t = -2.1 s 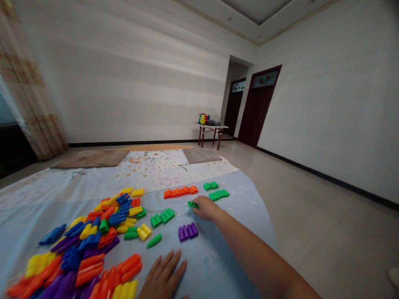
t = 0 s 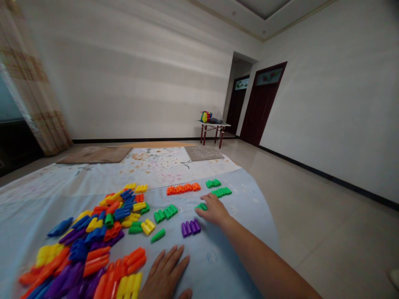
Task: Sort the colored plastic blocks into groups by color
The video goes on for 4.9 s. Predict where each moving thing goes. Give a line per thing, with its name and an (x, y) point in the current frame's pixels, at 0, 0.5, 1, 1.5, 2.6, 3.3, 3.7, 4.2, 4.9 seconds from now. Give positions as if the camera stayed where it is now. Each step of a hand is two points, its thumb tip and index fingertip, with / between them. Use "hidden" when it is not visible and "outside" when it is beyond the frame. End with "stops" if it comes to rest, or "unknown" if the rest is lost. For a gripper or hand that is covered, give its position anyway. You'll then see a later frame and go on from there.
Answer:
green block piece: (202, 207) (216, 193) hidden hidden hidden hidden hidden hidden hidden
green three-peg block: (170, 212) (170, 212) (170, 212) (171, 214) (221, 190) hidden hidden hidden hidden
green two-peg block: (160, 217) (160, 217) (160, 217) (160, 217) (160, 217) (160, 217) (162, 216) (199, 193) (232, 189)
right hand: (198, 212)/(199, 199) (214, 190)/(218, 183) (204, 191)/(205, 186) (174, 218)/(169, 213) (227, 193)/(223, 186) (186, 207)/(180, 201) (162, 221)/(161, 212) (204, 199)/(200, 190) (237, 194)/(231, 188)

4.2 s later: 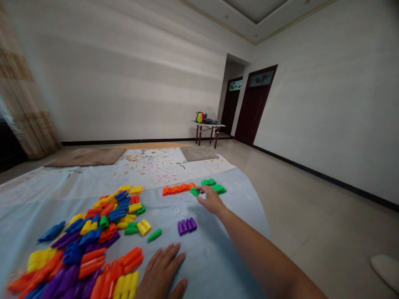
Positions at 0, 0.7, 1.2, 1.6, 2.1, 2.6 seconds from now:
green two-peg block: (195, 192) (227, 188) hidden hidden hidden hidden
green two-peg block: (132, 228) (132, 228) (132, 228) (132, 228) (137, 228) (189, 219)
yellow three-peg block: (127, 221) (127, 221) (127, 221) (127, 221) (127, 221) (178, 219)
left hand: (181, 279)/(186, 256) (181, 278)/(185, 256) (182, 283)/(187, 259) (182, 289)/(189, 255) (184, 287)/(188, 256) (180, 268)/(181, 255)
right hand: (200, 198)/(196, 189) (232, 192)/(226, 187) (203, 197)/(196, 191) (148, 232)/(144, 224) (141, 233)/(133, 221) (193, 226)/(185, 213)

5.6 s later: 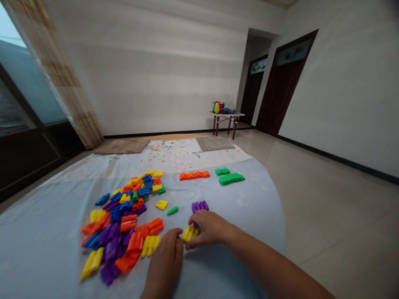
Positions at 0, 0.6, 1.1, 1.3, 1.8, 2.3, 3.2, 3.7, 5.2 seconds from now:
yellow three-peg block: (190, 233) (195, 212) (213, 192) (219, 190) (228, 197) stops
yellow two-peg block: (162, 205) (162, 205) (162, 205) (162, 205) (162, 205) (162, 205) (162, 205) (162, 205) (235, 194)
purple four-peg block: (199, 207) (199, 207) (199, 207) (199, 207) (199, 207) (199, 207) (193, 212) (197, 210) (197, 210)
left hand: (178, 239)/(182, 234) (181, 241)/(186, 243) (187, 244)/(191, 243) (187, 243)/(191, 243) (187, 243)/(191, 241) (186, 243)/(191, 241) (185, 246)/(190, 247) stops
right hand: (188, 249)/(188, 226) (197, 221)/(192, 208) (215, 196)/(211, 188) (222, 195)/(217, 186) (232, 202)/(225, 191) (231, 198)/(227, 190) (196, 217)/(189, 210) (165, 212)/(164, 203) (238, 193)/(234, 190)

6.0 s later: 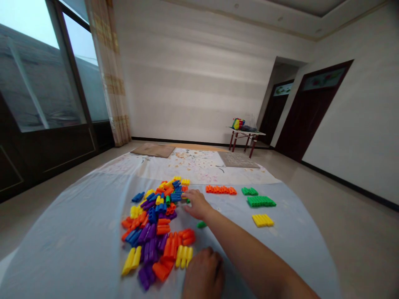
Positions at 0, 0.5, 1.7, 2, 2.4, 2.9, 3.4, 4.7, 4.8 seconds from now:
yellow two-peg block: (185, 198) hidden (212, 232) (215, 241) (211, 249) (216, 243) (217, 241) (237, 246) (244, 249)
blue two-peg block: hidden (180, 208) (200, 226) (202, 231) (196, 241) (199, 244) (202, 233) (201, 244) (204, 245)
blue three-peg block: hidden hidden (203, 214) (205, 219) (199, 225) (189, 219) (190, 228) (187, 220) (187, 220)
left hand: (218, 265)/(222, 268) (218, 267)/(222, 268) (172, 249)/(164, 225) (188, 230)/(182, 217) (207, 229)/(199, 221) (194, 222)/(185, 214) (197, 229)/(194, 218) (211, 249)/(206, 240) (213, 250)/(208, 237)
right hand: (186, 207)/(181, 197) (183, 216)/(174, 209) (211, 219)/(205, 213) (213, 222)/(208, 218) (207, 244)/(203, 224) (214, 250)/(206, 244) (215, 236)/(208, 229) (236, 256)/(224, 245) (246, 255)/(232, 244)

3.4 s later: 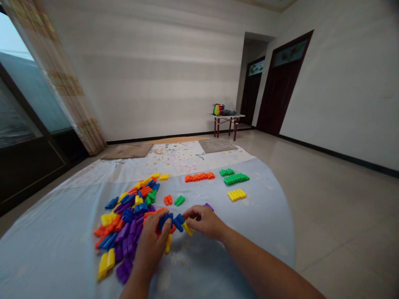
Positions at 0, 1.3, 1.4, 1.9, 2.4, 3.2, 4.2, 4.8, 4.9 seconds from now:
yellow two-peg block: (188, 227) (207, 225) (213, 226) (224, 209) (247, 190) stops
blue two-peg block: (178, 223) (180, 232) (183, 232) (186, 226) (185, 225) (184, 235) (204, 238) stops
left hand: (169, 221)/(168, 212) (185, 235)/(183, 228) (187, 235)/(185, 225) (189, 237)/(188, 227) (189, 236)/(189, 229) (163, 227)/(163, 222) (166, 228)/(167, 223) stops
right hand: (188, 222)/(182, 218) (209, 234)/(198, 228) (217, 231)/(205, 225) (227, 217)/(221, 204) (249, 194)/(240, 185) (188, 241)/(177, 235) (207, 251)/(197, 231) (204, 221)/(195, 211) (202, 219)/(194, 210)

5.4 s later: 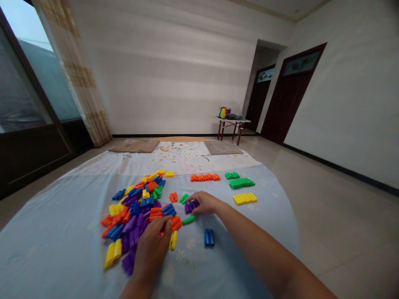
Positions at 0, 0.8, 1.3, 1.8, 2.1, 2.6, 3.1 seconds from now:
single green peg block: (188, 220) (188, 220) (188, 220) (180, 225) stops
blue three-peg block: (168, 211) (168, 211) (170, 209) (216, 204) (218, 205) (223, 215) (223, 227)
green two-peg block: (184, 199) (166, 199) stops
orange two-peg block: (173, 198) (162, 196) stops
left hand: (171, 223)/(173, 219) (184, 228)/(191, 221) (174, 229)/(181, 222) (178, 228)/(182, 223) (188, 229)/(189, 220) (200, 240)/(202, 230) (199, 239)/(201, 233)
right hand: (192, 214)/(186, 202) (169, 200)/(168, 191) (172, 212)/(167, 206) (222, 204)/(212, 200) (218, 209)/(215, 198) (224, 217)/(221, 206) (223, 243)/(220, 219)

